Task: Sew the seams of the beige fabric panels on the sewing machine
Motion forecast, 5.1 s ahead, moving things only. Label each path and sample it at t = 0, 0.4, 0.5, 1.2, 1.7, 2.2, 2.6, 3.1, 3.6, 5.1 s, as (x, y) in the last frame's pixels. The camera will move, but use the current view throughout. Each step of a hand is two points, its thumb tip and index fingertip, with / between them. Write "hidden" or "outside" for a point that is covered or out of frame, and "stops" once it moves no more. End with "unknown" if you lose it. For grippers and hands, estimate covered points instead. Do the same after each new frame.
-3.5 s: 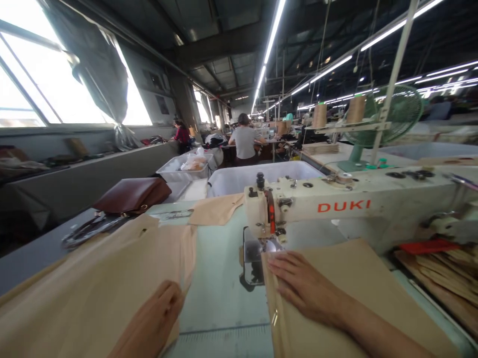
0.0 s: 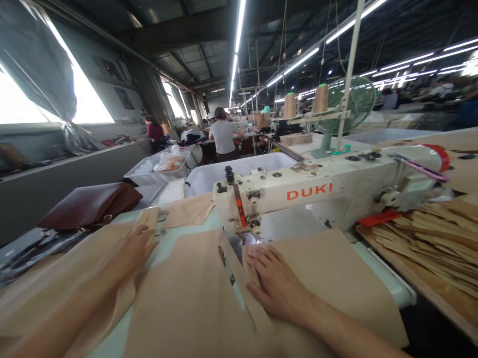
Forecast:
beige fabric panel with zipper: (314, 290) (315, 290) (315, 290) (322, 283) (315, 284) (315, 291) (315, 290) (315, 289) (313, 279) (318, 284)
beige fabric panel with slot: (194, 298) (199, 304) (203, 304) (220, 299) (215, 294) (209, 308) (209, 307) (209, 303) (209, 287) (214, 319)
right hand: (247, 285)/(243, 259) (256, 280)/(245, 262) (257, 283)/(246, 263) (268, 304)/(246, 281) (261, 297)/(242, 266) (259, 287)/(241, 267) (259, 287)/(241, 268) (261, 274)/(246, 263) (257, 269)/(244, 254) outside

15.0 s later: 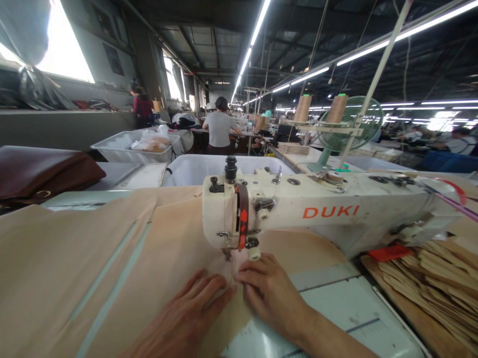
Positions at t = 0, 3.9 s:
beige fabric panel with slot: (183, 273) (277, 262)
left hand: outside/(244, 291) (219, 277)/(234, 275)

